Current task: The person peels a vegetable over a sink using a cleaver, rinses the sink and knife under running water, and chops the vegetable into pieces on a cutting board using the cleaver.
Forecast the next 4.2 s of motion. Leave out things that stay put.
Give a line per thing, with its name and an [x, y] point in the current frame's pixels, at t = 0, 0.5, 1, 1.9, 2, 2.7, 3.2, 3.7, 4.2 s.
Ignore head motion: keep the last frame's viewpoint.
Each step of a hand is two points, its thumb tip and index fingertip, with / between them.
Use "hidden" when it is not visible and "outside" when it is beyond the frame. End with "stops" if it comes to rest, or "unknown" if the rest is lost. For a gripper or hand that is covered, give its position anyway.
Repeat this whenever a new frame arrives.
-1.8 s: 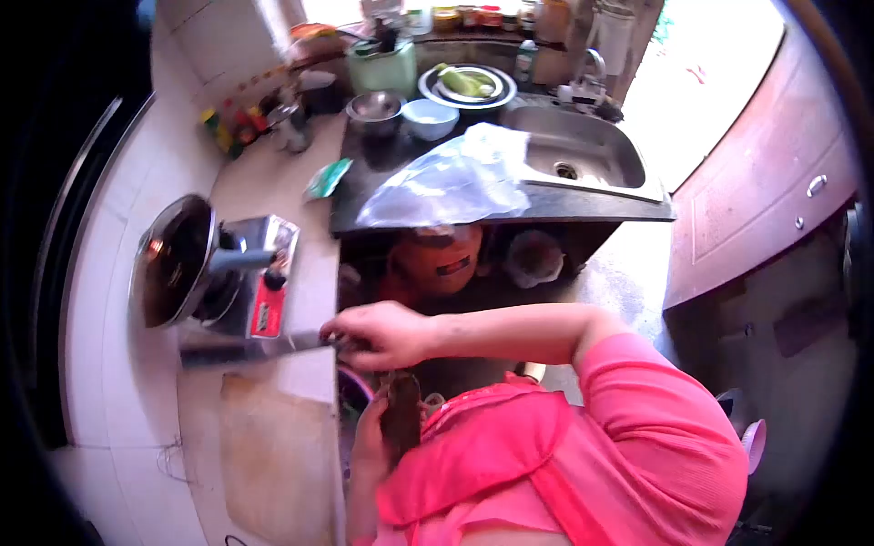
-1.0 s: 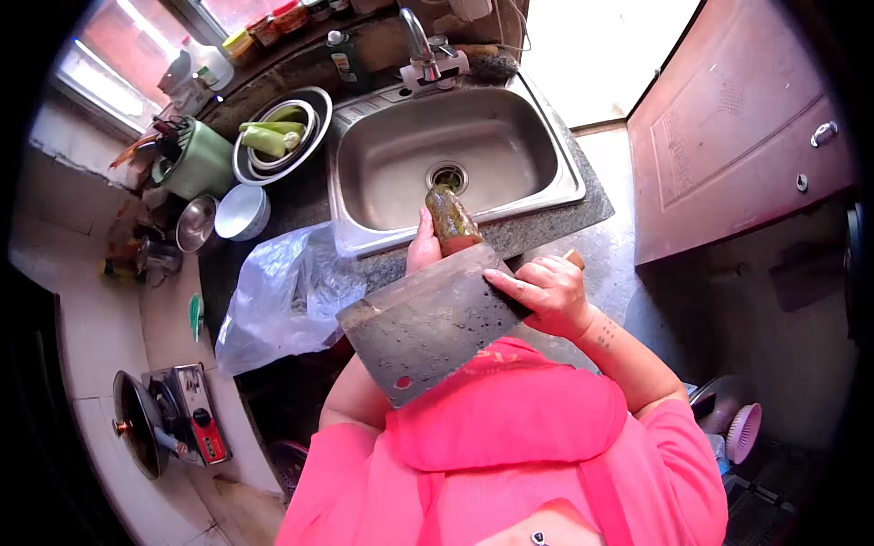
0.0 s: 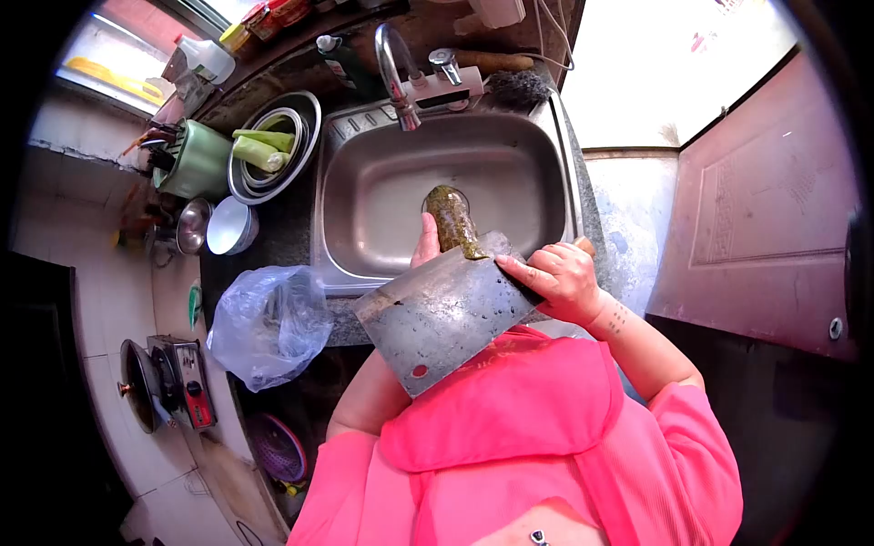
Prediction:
steel cleaver with wooden handle: [445, 314] [475, 264] [485, 225] [468, 290] [469, 283] [471, 346] [464, 320] [462, 271] [467, 245]
green vegetable stalk piece: [452, 222] [465, 228] [451, 251] [452, 233] [452, 229] [451, 234] [451, 238] [447, 223] [452, 251]
left hand: [424, 214]/[467, 224] [425, 247]/[463, 234] [418, 242]/[455, 233] [425, 251]/[465, 238] [429, 257]/[464, 242] [415, 228]/[465, 234] [419, 234]/[470, 239] [433, 255]/[459, 236] [421, 248]/[454, 237]
right hand: [527, 285]/[502, 256] [544, 254]/[525, 225] [553, 262]/[532, 232] [544, 268]/[517, 244] [543, 266]/[519, 238] [542, 293]/[515, 271] [541, 281]/[514, 259] [538, 260]/[515, 229] [543, 268]/[522, 236]

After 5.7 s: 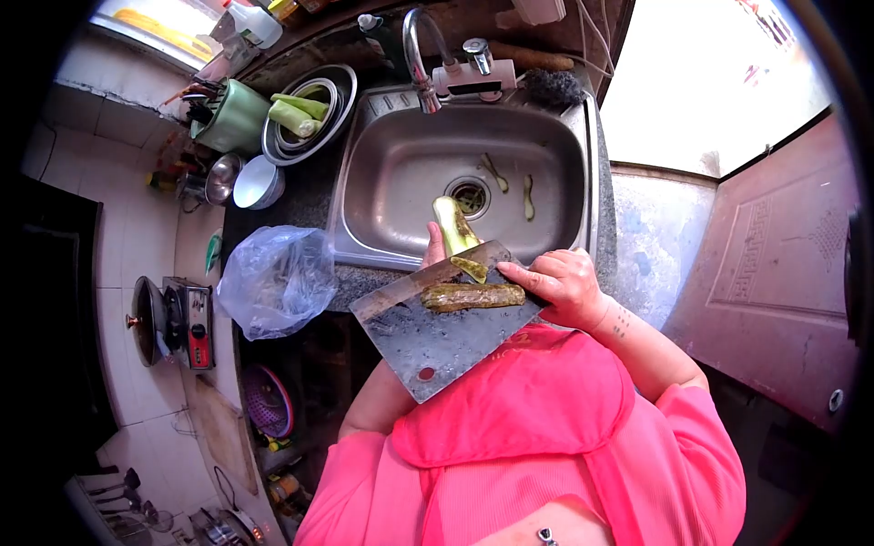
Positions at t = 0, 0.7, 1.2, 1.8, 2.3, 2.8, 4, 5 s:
steel cleaver with wooden handle: [445, 319] [466, 256] [452, 288] [473, 230] [437, 319] [458, 254] [460, 286] [436, 312]
green vegetable stalk piece: [456, 229] [446, 210] [451, 222] [450, 246] [451, 225] [451, 207] [456, 214] [445, 218]
left hand: [420, 224]/[473, 230] [436, 243]/[459, 221] [422, 246]/[454, 224] [417, 219]/[457, 214] [416, 212]/[466, 227] [407, 240]/[456, 221] [426, 238]/[467, 220] [410, 214]/[461, 217]
right hand: [531, 294]/[502, 265] [544, 265]/[522, 231] [531, 271]/[507, 243] [540, 260]/[526, 225] [524, 297]/[496, 262] [534, 259]/[513, 226] [536, 272]/[511, 240] [529, 280]/[497, 256]

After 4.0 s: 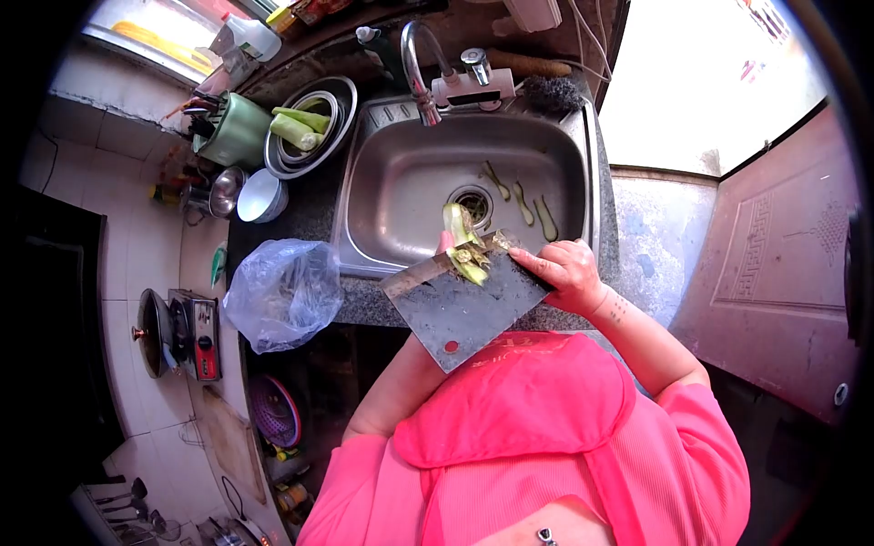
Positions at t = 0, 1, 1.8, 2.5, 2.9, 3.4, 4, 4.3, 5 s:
steel cleaver with wooden handle: [464, 298] [442, 324] [475, 245] [448, 330] [465, 284] [467, 270] [463, 287] [463, 285] [478, 250]
green vegetable stalk piece: [459, 227] [449, 230] [454, 262] [452, 237] [451, 221] [455, 220] [466, 225] [466, 224] [471, 259]
left hand: [430, 251]/[470, 232] [413, 227]/[464, 228] [423, 231]/[456, 223] [427, 226]/[468, 226] [423, 242]/[468, 227] [433, 257]/[461, 239] [436, 258]/[468, 241] [431, 267]/[463, 237] [449, 255]/[470, 240]
right hand: [539, 281]/[514, 250] [532, 290]/[500, 268] [547, 271]/[530, 236] [537, 293]/[508, 268] [551, 275]/[526, 247] [544, 271]/[522, 238] [544, 284]/[520, 257] [539, 282]/[515, 250] [549, 263]/[532, 227]

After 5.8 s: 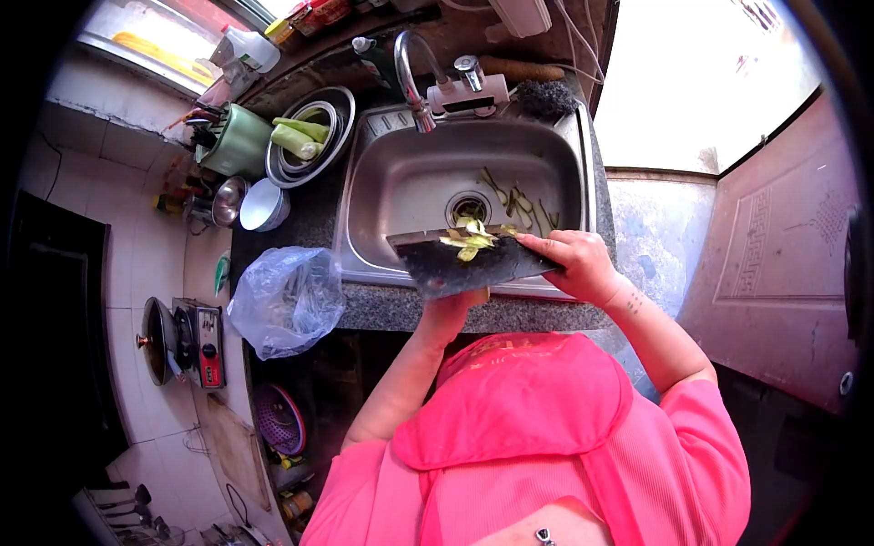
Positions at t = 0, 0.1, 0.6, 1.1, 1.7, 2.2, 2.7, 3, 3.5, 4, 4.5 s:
steel cleaver with wooden handle: [467, 261] [466, 246] [469, 229] [438, 323] [444, 310] [441, 310] [451, 313] [462, 296] [488, 183] [439, 317] [447, 322]
green vegetable stalk piece: [472, 293] [465, 279] [453, 244] [454, 232] [451, 224] [453, 224] [457, 223] [458, 225] [458, 234] [451, 226] [453, 224]
left hand: [477, 277]/[473, 258] [465, 268]/[463, 250] [428, 229]/[458, 218] [430, 222]/[464, 220] [435, 226]/[465, 219] [434, 221]/[445, 206] [438, 225]/[442, 201] [445, 229]/[447, 203] [435, 226]/[456, 211] [419, 216]/[464, 223] [421, 220]/[470, 229]
right hand: [548, 271]/[522, 237] [555, 264]/[528, 236] [545, 275]/[528, 244] [528, 295]/[501, 272] [533, 287]/[507, 260] [534, 283]/[507, 263] [543, 281]/[513, 262] [545, 282]/[522, 249] [559, 253]/[545, 220] [531, 293]/[503, 263] [534, 291]/[505, 262]

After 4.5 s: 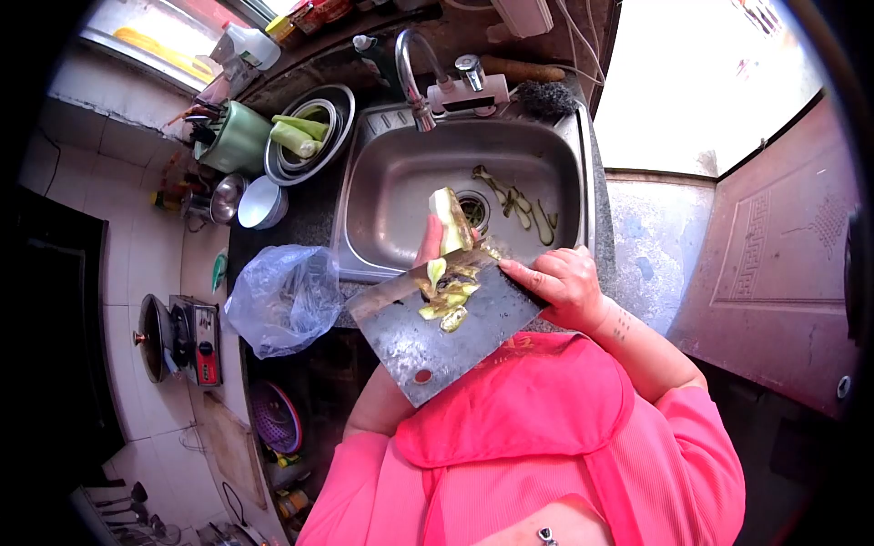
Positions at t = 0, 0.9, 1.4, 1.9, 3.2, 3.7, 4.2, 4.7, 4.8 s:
steel cleaver with wooden handle: [445, 322] [489, 196] [438, 318] [454, 266] [468, 229] [440, 320] [448, 318] [452, 302] [451, 299]
green vegetable stalk piece: [452, 224] [460, 243] [450, 225] [433, 216] [457, 244] [451, 225] stops
left hand: [420, 220]/[469, 229] [431, 234]/[460, 225] [427, 221]/[463, 222] [409, 242]/[436, 226] [425, 232]/[455, 215] [421, 217]/[454, 210] [433, 223]/[465, 221] [417, 245]/[456, 223] [417, 246]/[456, 223]
right hand: [533, 292]/[505, 263] [552, 250]/[537, 220] [531, 297]/[502, 266] [537, 278]/[513, 243] [545, 272]/[527, 239] [534, 291]/[505, 268] [540, 288]/[510, 262] [541, 279]/[512, 251] [539, 276]/[512, 246]

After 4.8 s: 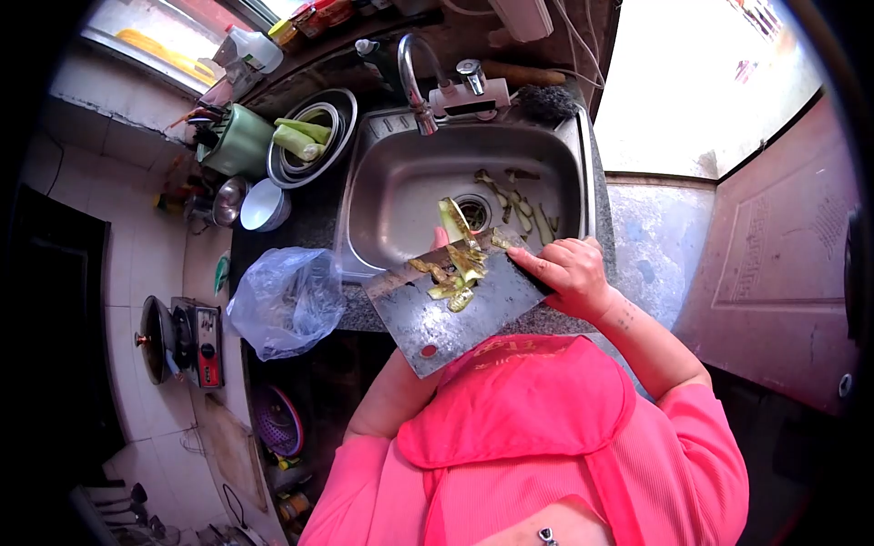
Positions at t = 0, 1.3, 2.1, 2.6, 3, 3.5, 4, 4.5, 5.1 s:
steel cleaver with wooden handle: [453, 300] [452, 280] [450, 274] [451, 270] [495, 212] [481, 290] [563, 120] [424, 148] [436, 194]
green vegetable stalk piece: [455, 222] [463, 217] [457, 218] [454, 222] [406, 267] [466, 187] [400, 220] [366, 257] [352, 269]
left hand: [419, 248]/[458, 225] [429, 288]/[430, 243] [402, 270]/[442, 238] [422, 264]/[442, 241] [395, 265]/[409, 243] [471, 177]/[486, 172] [402, 212]/[404, 207] [365, 248]/[369, 242] [349, 262]/[351, 252]
right hand: [540, 277]/[513, 248] [548, 266]/[521, 232] [536, 263]/[513, 234] [541, 256]/[514, 233] [568, 226]/[562, 205] [547, 254]/[548, 253] [585, 183]/[595, 168] [484, 168]/[476, 156] [503, 209]/[489, 191]

